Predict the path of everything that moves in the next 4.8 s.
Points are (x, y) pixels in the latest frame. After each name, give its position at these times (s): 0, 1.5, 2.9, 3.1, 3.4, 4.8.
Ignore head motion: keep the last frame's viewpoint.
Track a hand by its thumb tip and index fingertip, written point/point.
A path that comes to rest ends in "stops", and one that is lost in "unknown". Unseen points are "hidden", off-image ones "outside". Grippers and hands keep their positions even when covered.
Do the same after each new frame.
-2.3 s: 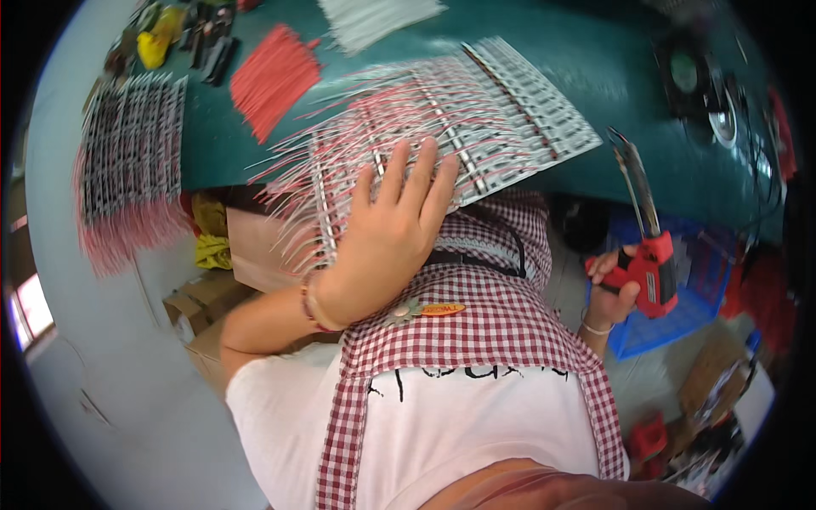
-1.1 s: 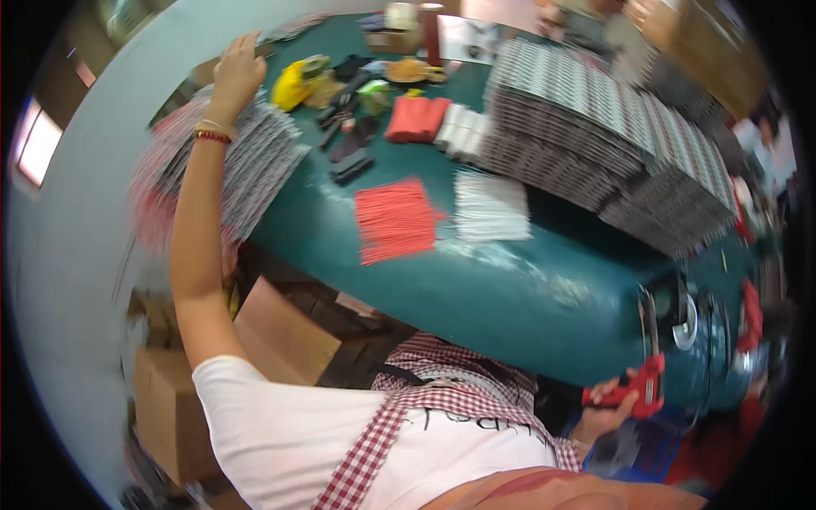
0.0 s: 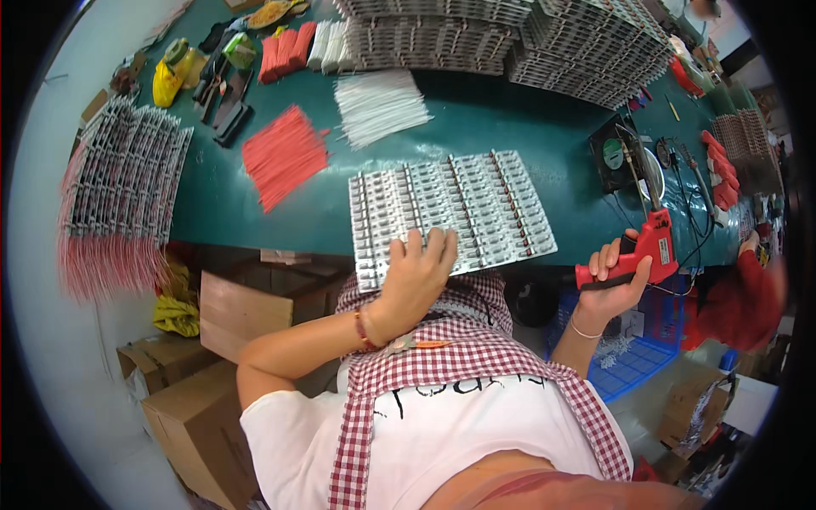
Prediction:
red soldering gun: (655, 232) (556, 196) (558, 199) (557, 197) (558, 197) (522, 192)
white circuit board panel: (449, 214) (454, 188) stops
small bunch of white wires: hidden (361, 114) (343, 137) (340, 130) (345, 117) (426, 224)
left hand: (437, 261)/(449, 228) (361, 110)/(370, 99) (386, 114)/(385, 113) (385, 105)/(384, 102) (350, 112)/(361, 105) (436, 219)/(440, 218)
right hand: (652, 260)/(630, 229) (559, 219)/(534, 209) (557, 222)/(537, 213) (557, 222)/(535, 212) (559, 220)/(538, 211) (492, 225)/(498, 205)

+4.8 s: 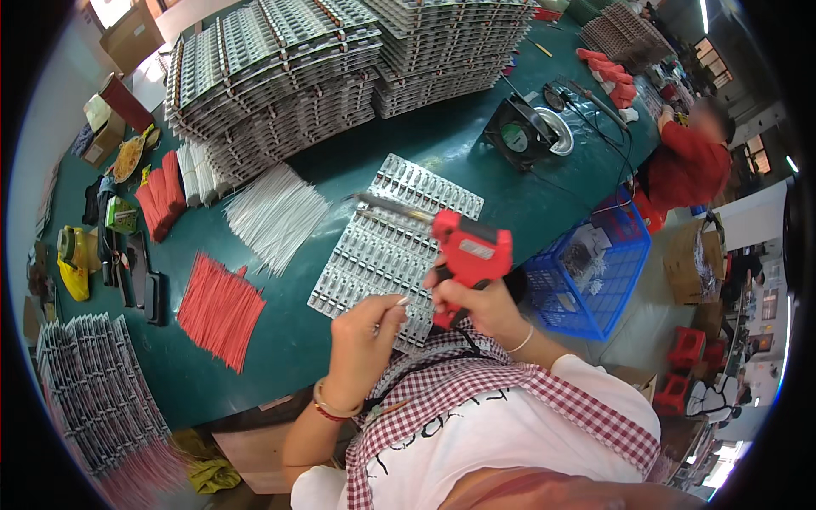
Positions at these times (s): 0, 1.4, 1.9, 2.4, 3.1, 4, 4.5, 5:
red soldering gun: (456, 236) (439, 256) (775, 144) (678, 199) (411, 291) (422, 296) stops
small bunch of white wires: (388, 315) (397, 337) (304, 378) (315, 362) (277, 348) hidden hidden hidden
left hand: (394, 306)/(396, 301) (408, 335)/(404, 327) (319, 357)/(317, 354) (325, 355)/(322, 349) (313, 320)/(308, 308) unknown
right hand: (446, 283)/(439, 258) (440, 309)/(437, 278) unknown

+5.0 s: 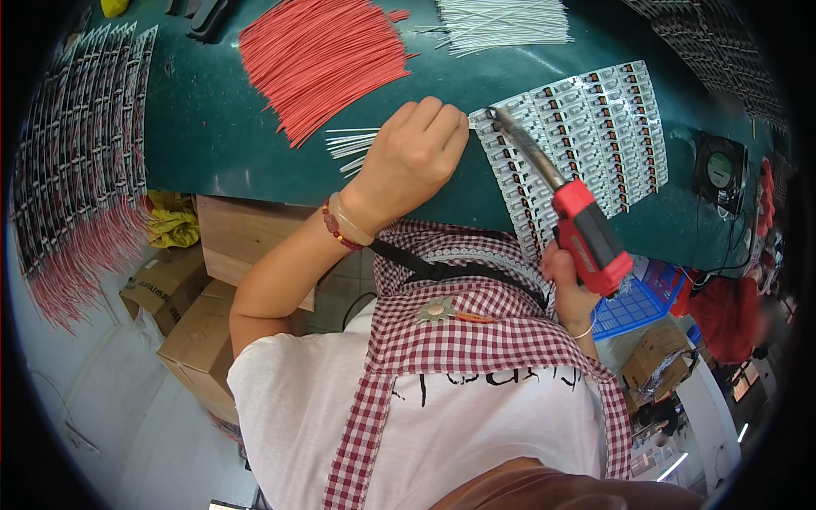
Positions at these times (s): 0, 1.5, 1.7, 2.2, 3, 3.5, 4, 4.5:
red soldering gun: (574, 203) (585, 214) (565, 205) (576, 218) (594, 220) (570, 227) (581, 234) (572, 240)
small bunch of white wires: hidden (376, 155) (375, 157) (374, 157) (375, 155) (378, 157) (378, 157) (384, 169)
right hand: (544, 250)/(545, 243) (566, 267)/(567, 230) (551, 256)/(554, 232) (540, 269)/(545, 254) (560, 272)/(565, 240) (540, 272)/(544, 254) (546, 277)/(551, 258) (542, 283)/(547, 260)

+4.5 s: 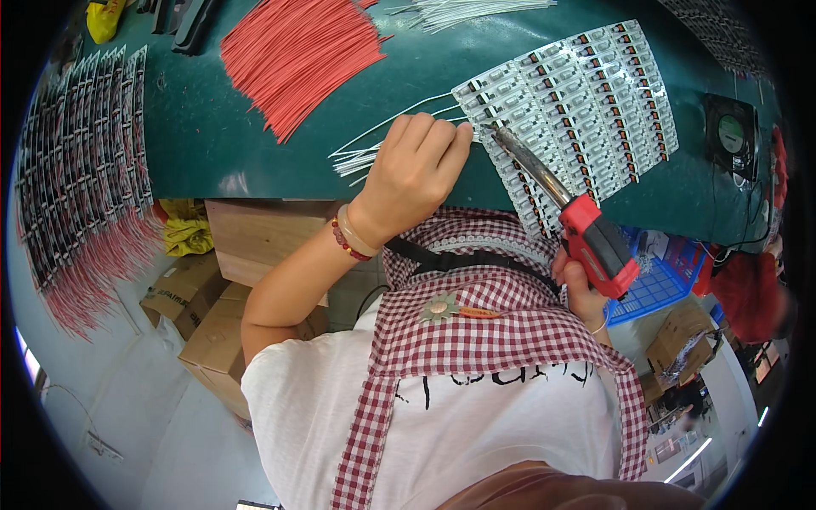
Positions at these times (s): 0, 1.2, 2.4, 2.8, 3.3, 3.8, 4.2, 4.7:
red soldering gun: (581, 217) (568, 222) (577, 213) (583, 216) (583, 214) (595, 209) (616, 213) (591, 218)
small bunch of white wires: (372, 158) (373, 161) (375, 156) (373, 159) (373, 158) (373, 158) (374, 179) (378, 182)
left hand: (451, 154)/(467, 127) (451, 155)/(467, 133) (455, 156)/(462, 133) (456, 155)/(462, 134) (455, 155)/(462, 134) (457, 154)/(462, 134) (455, 166)/(471, 142) (458, 162)/(474, 142)
right hand: (552, 264)/(557, 240) (547, 268)/(549, 249) (553, 262)/(555, 241) (556, 265)/(560, 244) (559, 265)/(566, 235) (580, 265)/(577, 223) (606, 269)/(589, 228) (576, 270)/(571, 243)

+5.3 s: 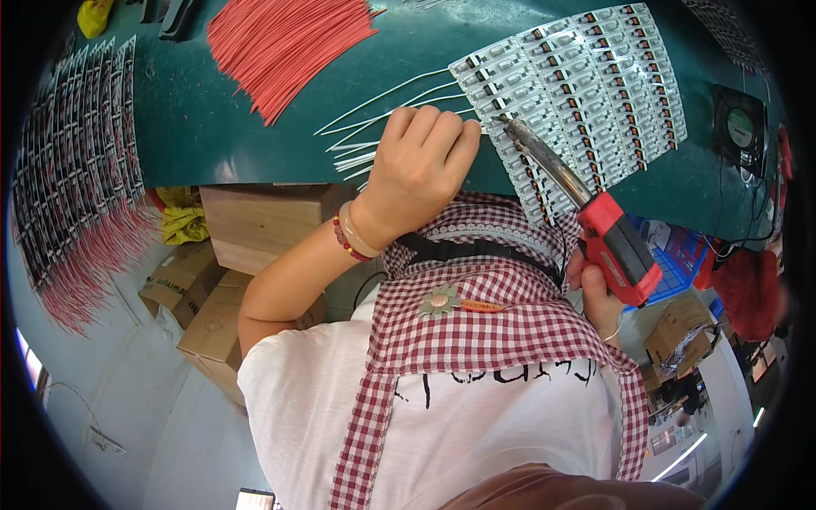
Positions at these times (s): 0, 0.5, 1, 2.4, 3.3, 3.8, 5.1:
red soldering gun: (602, 214) (592, 227) (607, 233) (590, 248) (585, 248) (592, 248) (582, 232)
small bunch of white wires: (371, 159) (379, 169) (378, 171) (389, 189) stops
left hand: (457, 144)/(471, 124) (463, 158)/(482, 136) (464, 156)/(480, 135) (473, 181)/(493, 158) (469, 180)/(491, 158) stops
right hand: (576, 270)/(575, 241) (568, 277)/(571, 255) (580, 285)/(578, 254) (566, 289)/(569, 270) (561, 287)/(563, 270) (563, 284)/(567, 270) (556, 273)/(562, 256)

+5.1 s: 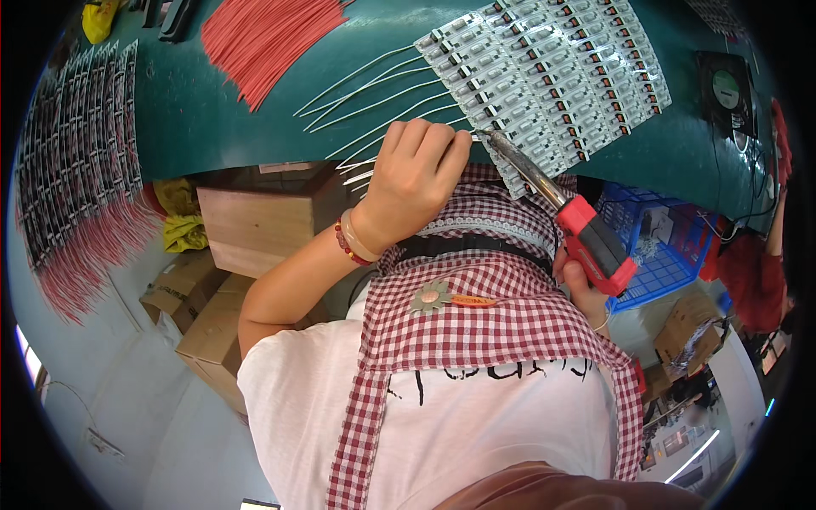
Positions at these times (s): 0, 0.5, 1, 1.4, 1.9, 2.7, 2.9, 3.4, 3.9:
red soldering gun: (576, 215) (643, 227) (760, 218) (711, 180) (703, 123) (589, 200) (591, 206) (601, 217) (599, 225)
white circuit board panel: (546, 69) (546, 69) (546, 69) (545, 68) (544, 47) stops
small bunch of white wires: (372, 172) (382, 167) (374, 168) (440, 175) (436, 155) (379, 162) (378, 163) (383, 167) (389, 177)
left hand: (449, 158)/(465, 133) (457, 154)/(472, 131) (454, 164)/(470, 147) (505, 207)/(520, 192) (509, 176)/(523, 160) (458, 133)/(474, 119) (459, 132)/(475, 119) (469, 147)/(483, 129) (472, 150)/(481, 130)
right hand: (552, 260)/(557, 242) (621, 275)/(618, 225) (752, 214)/(747, 206) (705, 211)/(687, 175) (704, 158)/(676, 124) (570, 242)/(569, 226) (566, 246)/(570, 232) (577, 256)/(578, 236) (569, 258)/(573, 244)

